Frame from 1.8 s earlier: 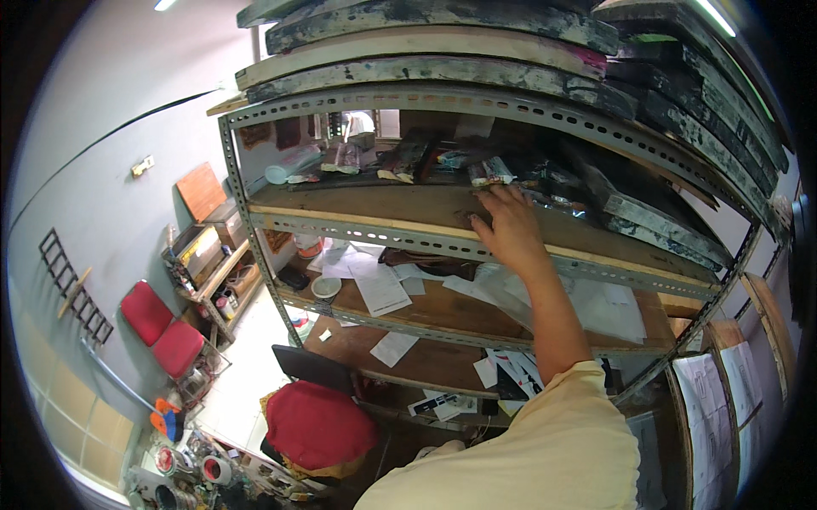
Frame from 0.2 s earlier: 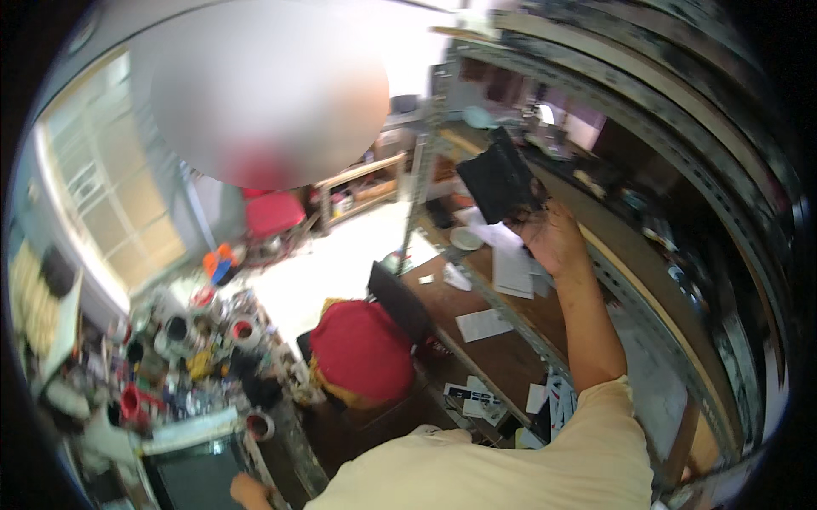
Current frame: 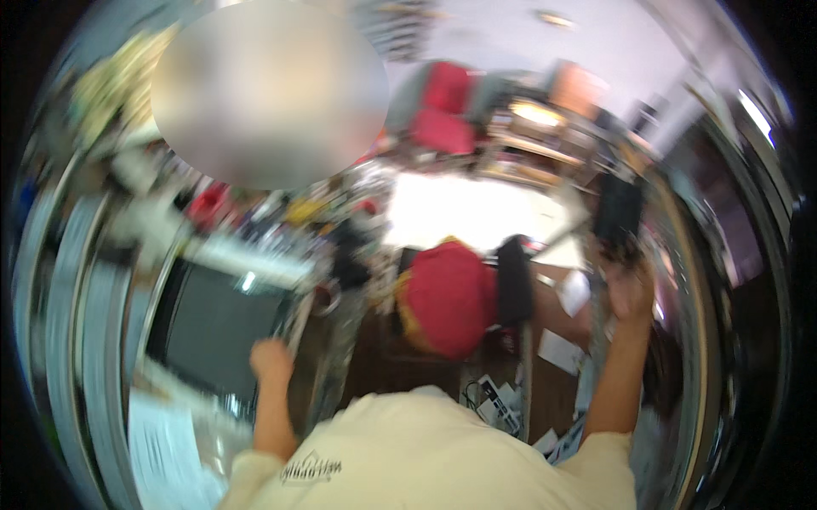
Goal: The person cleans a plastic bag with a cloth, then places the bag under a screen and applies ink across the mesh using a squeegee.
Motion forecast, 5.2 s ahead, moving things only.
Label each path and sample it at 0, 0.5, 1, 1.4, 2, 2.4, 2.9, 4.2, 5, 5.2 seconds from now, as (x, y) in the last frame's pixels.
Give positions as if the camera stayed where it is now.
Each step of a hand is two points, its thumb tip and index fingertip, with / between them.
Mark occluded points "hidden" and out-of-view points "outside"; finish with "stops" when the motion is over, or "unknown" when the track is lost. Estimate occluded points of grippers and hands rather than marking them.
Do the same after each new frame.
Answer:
black ink-stained squeegee: (619, 217) (274, 223) (205, 278) (204, 293) (202, 292) (183, 351) (184, 361) (283, 268) (264, 310) (272, 349)
left hand: (290, 355)/(278, 352) (297, 374)/(275, 353) (299, 384)/(275, 364) (304, 379)/(277, 363) (300, 373)/(277, 360) (303, 370)/(278, 357) (300, 367)/(278, 354) (291, 370)/(274, 362) (296, 381)/(273, 364) (298, 383)/(263, 367)
right hand: (638, 252)/(622, 229) (296, 226)/(280, 203) (210, 261)/(197, 263) (206, 275)/(194, 280) (205, 276)/(193, 281) (187, 337)/(174, 338) (184, 348)/(172, 351) (295, 250)/(288, 262) (277, 302)/(258, 299) (285, 339)/(267, 339)

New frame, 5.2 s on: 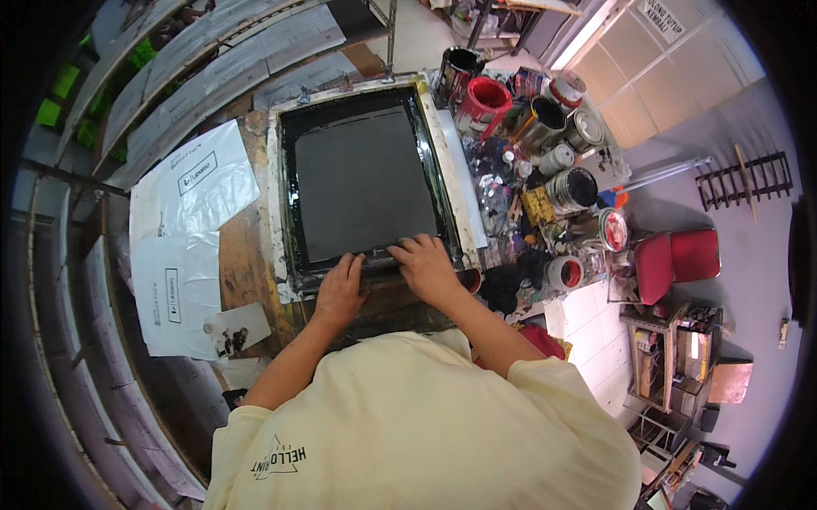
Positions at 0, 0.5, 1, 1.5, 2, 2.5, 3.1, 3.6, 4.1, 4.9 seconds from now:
small black cloth: (529, 265) (529, 265) (529, 265) (529, 265) (532, 265) (536, 267) (423, 208) (413, 213) (397, 141) (392, 135)
right hand: (405, 266)/(393, 247) (390, 268)/(378, 250) (388, 283)/(385, 251) (562, 294)/(570, 284) (533, 274)/(542, 267) (542, 271)/(547, 266) (435, 215)/(437, 205) (426, 221)/(417, 210) (409, 145)/(402, 142) (404, 136)/(398, 133)

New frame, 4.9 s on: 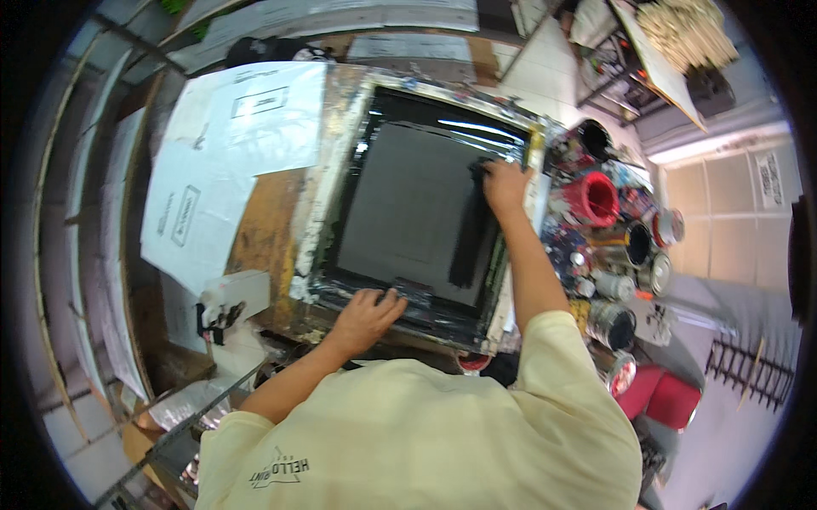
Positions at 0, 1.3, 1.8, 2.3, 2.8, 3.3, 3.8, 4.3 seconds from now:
small black cloth: (480, 172) (495, 174) (469, 290) (480, 244) (466, 260) (482, 225) (462, 283) (468, 253)
right hand: (490, 179)/(487, 171) (506, 178)/(501, 175) (472, 291)/(471, 282) (478, 253)/(477, 239) (472, 262)/(468, 247) (490, 227)/(483, 221) (475, 283)/(462, 269) (478, 259)/(467, 246)

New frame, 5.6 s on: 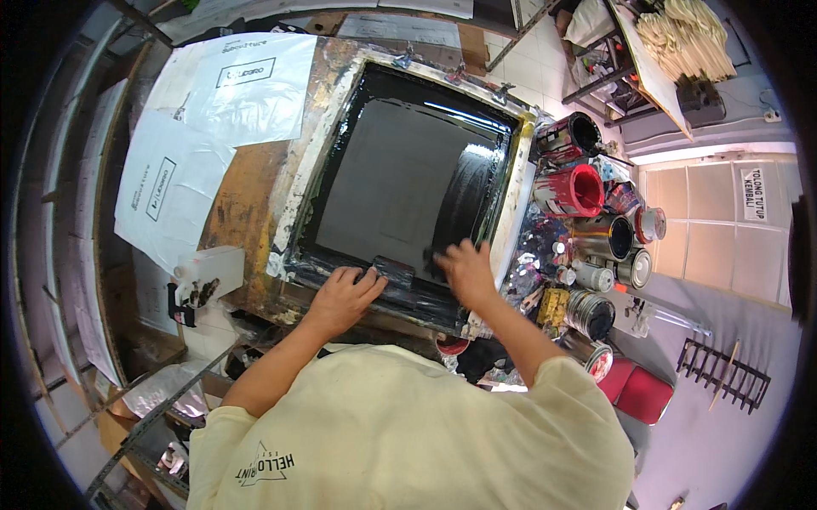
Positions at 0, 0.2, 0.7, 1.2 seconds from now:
small black cloth: (443, 259) (463, 211) (447, 268) (459, 191)
right hand: (453, 262)/(441, 252) (471, 217)/(462, 206) (453, 266)/(447, 253) (464, 204)/(456, 193)

